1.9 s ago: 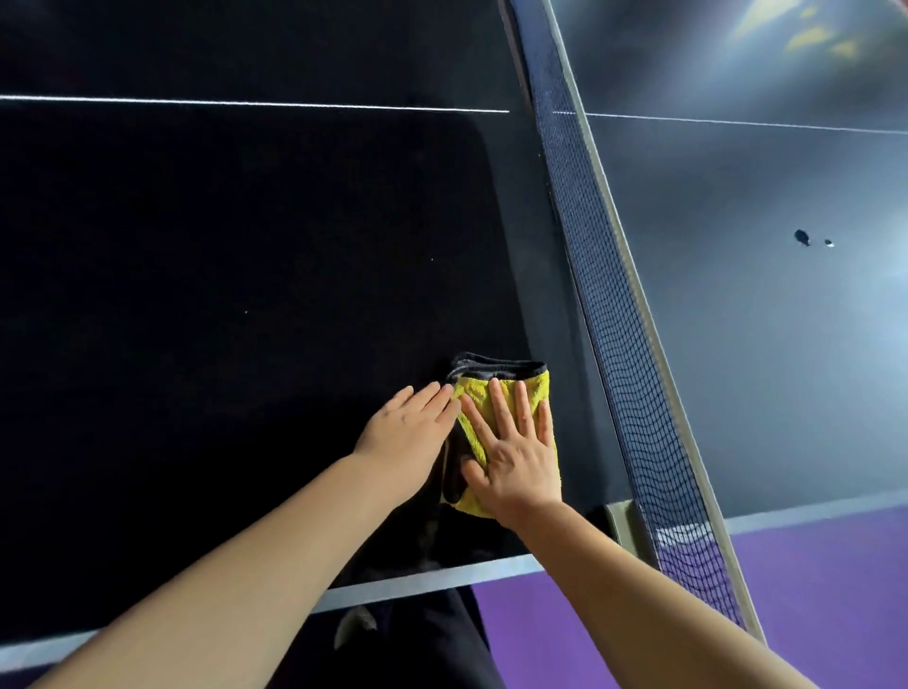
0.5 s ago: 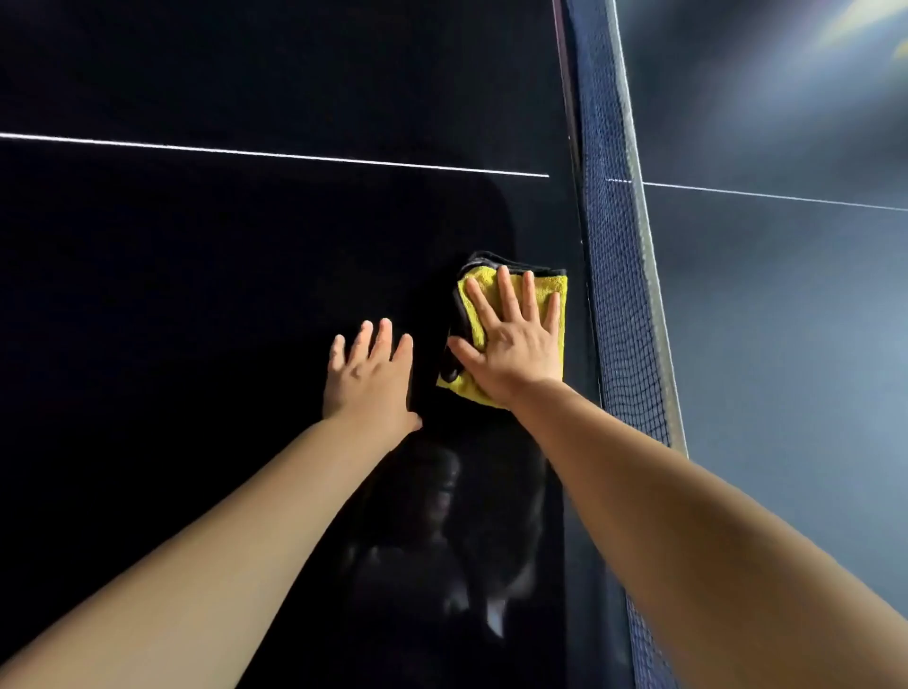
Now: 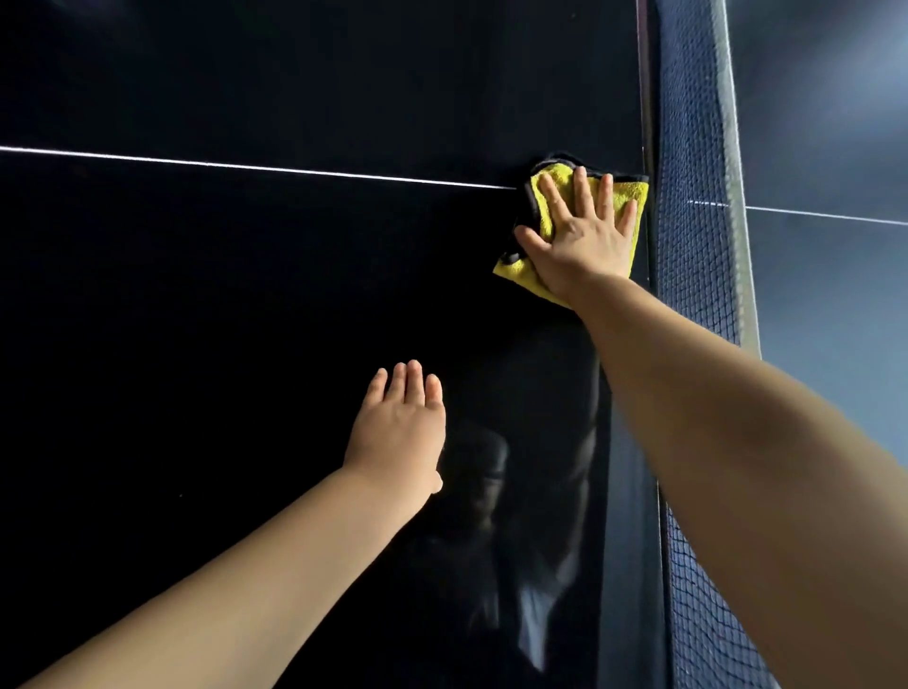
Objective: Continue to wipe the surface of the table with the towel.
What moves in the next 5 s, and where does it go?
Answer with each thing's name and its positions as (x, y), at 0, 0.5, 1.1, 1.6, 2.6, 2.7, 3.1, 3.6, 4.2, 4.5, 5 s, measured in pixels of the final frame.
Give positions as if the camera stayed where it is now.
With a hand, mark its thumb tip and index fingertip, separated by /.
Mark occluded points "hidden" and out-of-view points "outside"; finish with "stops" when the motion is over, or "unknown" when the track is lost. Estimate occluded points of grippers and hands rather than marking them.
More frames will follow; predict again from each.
yellow towel with dark trim: (577, 232) (598, 297) (594, 630) outside outside outside outside outside outside outside outside
left hand: (437, 465)/(433, 362) (438, 471)/(430, 363) (383, 589)/(411, 517) outside outside outside outside outside outside outside outside
right hand: (520, 232)/(546, 179) (558, 303)/(585, 246) (551, 642)/(578, 544) outside outside outside outside outside outside outside outside

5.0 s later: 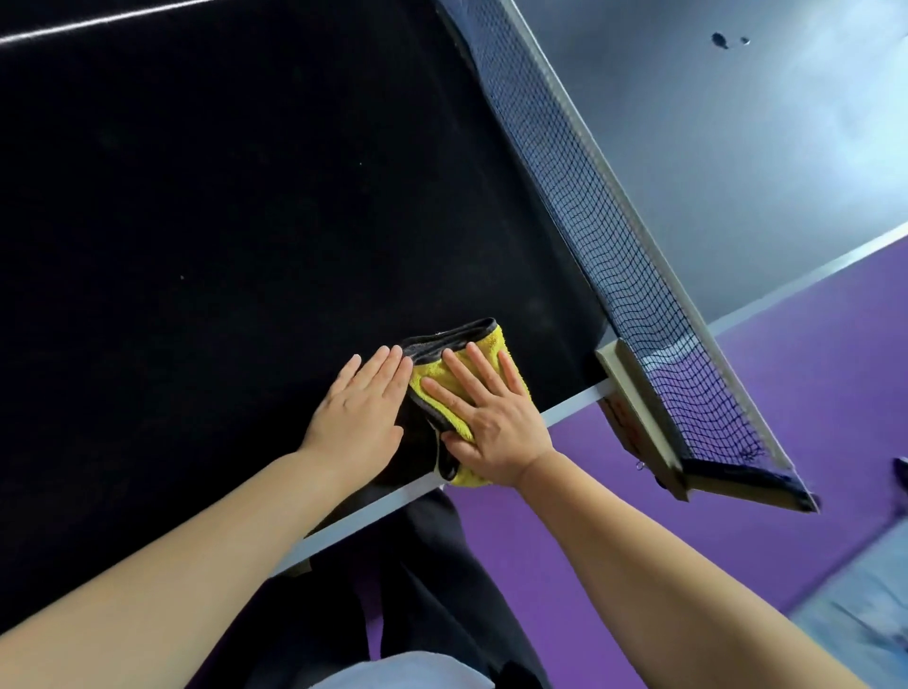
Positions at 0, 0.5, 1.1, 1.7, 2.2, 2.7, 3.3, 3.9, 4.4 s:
yellow towel with dark trim: (467, 401) (544, 350) (218, 498) (137, 491) (381, 328) (522, 227) (256, 312) (45, 408) (263, 248)
left hand: (406, 408)/(407, 339) (386, 391)/(377, 320) (96, 531)/(55, 450) (55, 544)/(8, 462) (283, 376)/(265, 298) (369, 309)/(355, 237) (152, 434)/(91, 370) (23, 536)/outside (189, 350)/(145, 294)
right hand: (444, 431)/(426, 373) (502, 364)/(514, 305) (157, 543)/(156, 463) (93, 534)/(61, 472) (351, 350)/(338, 294) (494, 246)/(492, 191) (213, 346)/(201, 277) (16, 459)/outside (233, 272)/(209, 221)

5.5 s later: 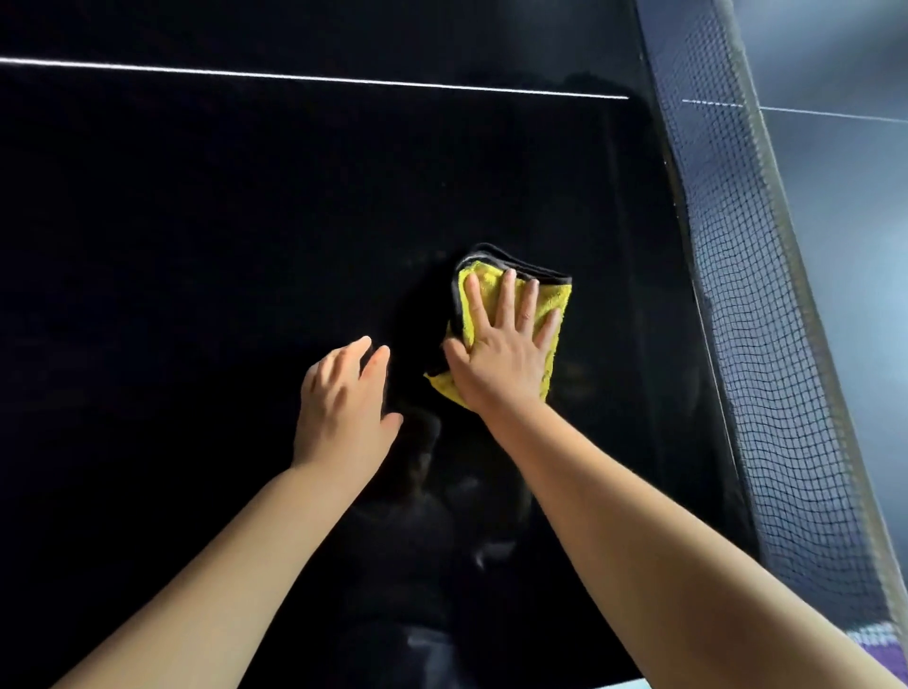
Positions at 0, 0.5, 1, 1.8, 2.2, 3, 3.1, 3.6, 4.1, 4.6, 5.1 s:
yellow towel with dark trim: (505, 328) (233, 355) (301, 293) (652, 253) (557, 224) (252, 216) (271, 214) (530, 183) (646, 161) (460, 115) (271, 169)
left hand: (396, 409)/(378, 340) (148, 428)/(115, 363) (202, 381)/(169, 315) (518, 307)/(519, 251) (420, 298)/(408, 243) (185, 325)/(151, 274) (212, 315)/(180, 262) (409, 258)/(397, 198) (507, 236)/(506, 182) (348, 234)/(324, 179) (117, 327)/(67, 271)
right hand: (448, 333)/(476, 268) (169, 387)/(163, 313) (253, 308)/(245, 248) (617, 252)/(636, 205) (508, 221)/(533, 170) (202, 235)/(182, 176) (225, 230)/(206, 173) (495, 187)/(496, 135) (614, 152)/(631, 105) (417, 114)/(427, 60) (230, 190)/(209, 131)

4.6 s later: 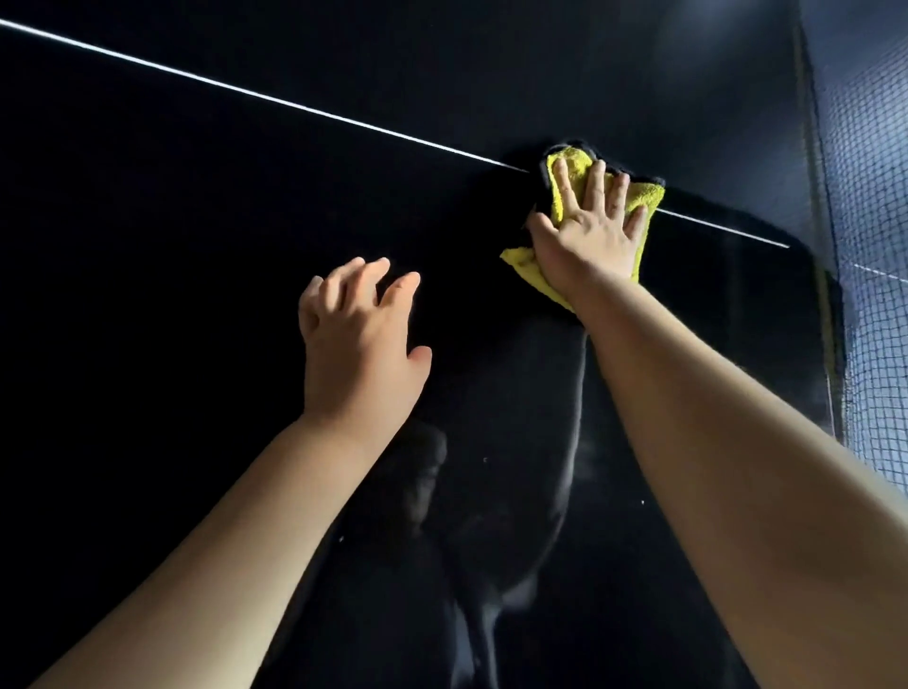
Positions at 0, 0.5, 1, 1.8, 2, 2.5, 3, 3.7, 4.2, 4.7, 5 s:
yellow towel with dark trim: (587, 229) (344, 247) (262, 549) outside outside outside outside outside outside outside outside
left hand: (415, 350)/(405, 278) (80, 420)/(41, 334) (21, 624)/outside outside outside outside outside outside outside outside outside
right hand: (535, 216)/(564, 158) (286, 260)/(283, 186) (196, 581)/(197, 467) outside outside outside outside outside outside/(145, 669) outside outside

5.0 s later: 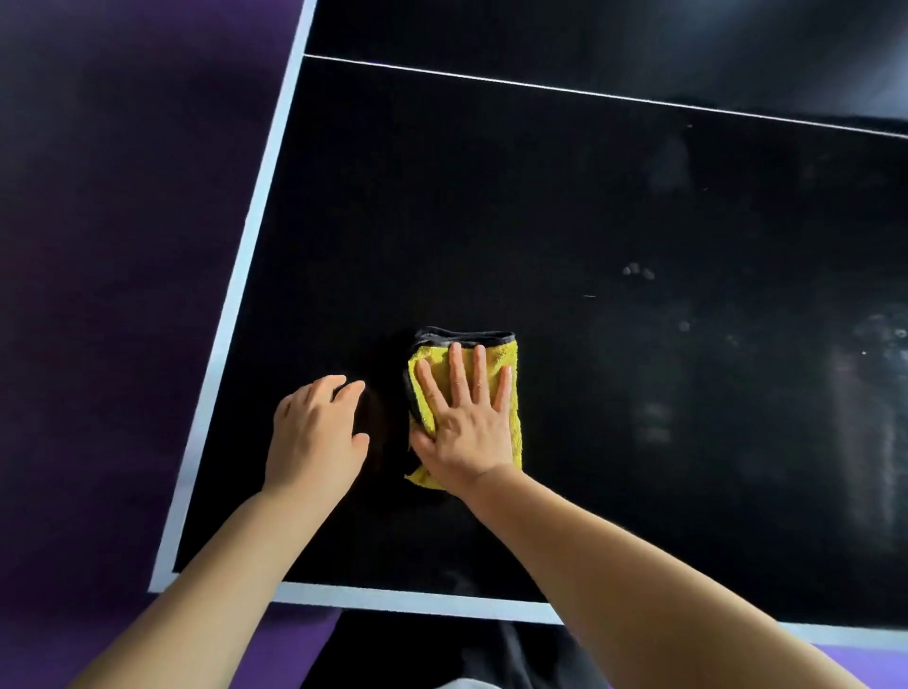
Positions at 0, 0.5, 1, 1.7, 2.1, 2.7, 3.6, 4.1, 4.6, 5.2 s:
yellow towel with dark trim: (464, 411) (560, 385) (781, 350) (690, 278) (504, 293) (563, 250) (770, 194) (553, 179) (513, 181) (762, 174)
left hand: (358, 432)/(353, 377) (477, 386)/(474, 331) (656, 350)/(655, 301) (547, 351)/(538, 303) (432, 389)/(416, 337) (488, 326)/(476, 278) (627, 283)/(615, 220) (514, 261)/(480, 204) (473, 265)/(443, 203) (614, 209)/(604, 151)
right hand: (409, 422)/(421, 355) (527, 400)/(520, 343) (745, 356)/(753, 304) (644, 279)/(669, 228) (456, 308)/(460, 253) (533, 264)/(524, 216) (730, 189)/(754, 149) (516, 184)/(520, 137) (492, 199)/(471, 157) (737, 179)/(738, 135)

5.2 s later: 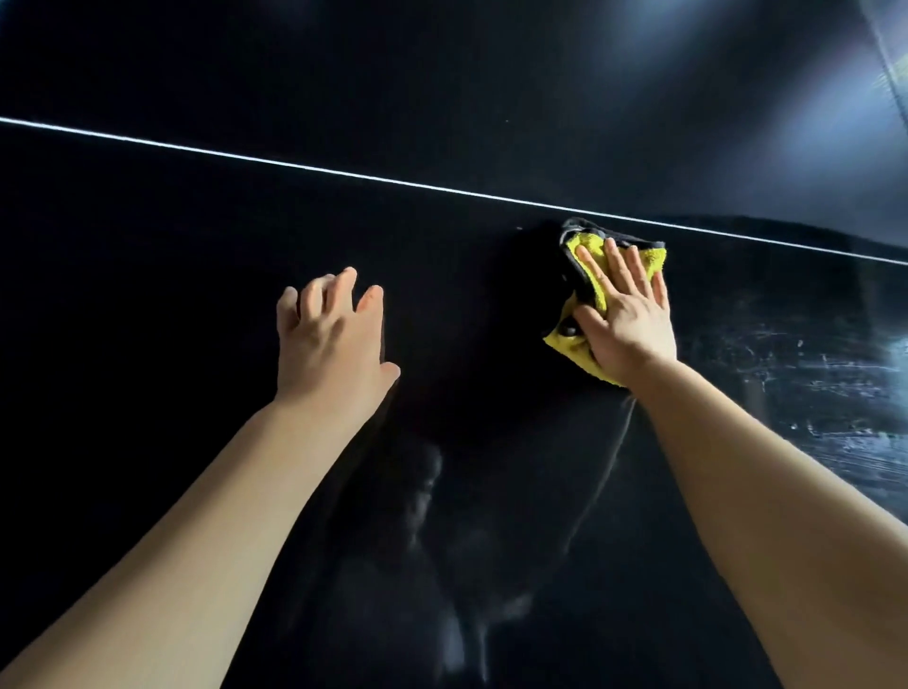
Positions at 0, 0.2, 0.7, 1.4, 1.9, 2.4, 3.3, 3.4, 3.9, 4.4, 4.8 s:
yellow towel with dark trim: (610, 301) (641, 284) (549, 241) (204, 200) outside outside (154, 255) (204, 258) (122, 380) outside outside
left hand: (396, 359)/(375, 275) (437, 358)/(415, 282) (435, 351)/(415, 279) outside outside outside outside outside outside outside outside
right hand: (579, 307)/(581, 245) (608, 284)/(617, 230) (507, 236)/(524, 182) (146, 205)/(152, 138) outside outside (119, 276)/(91, 206) (165, 277)/(153, 207) (79, 402)/(69, 314) outside outside

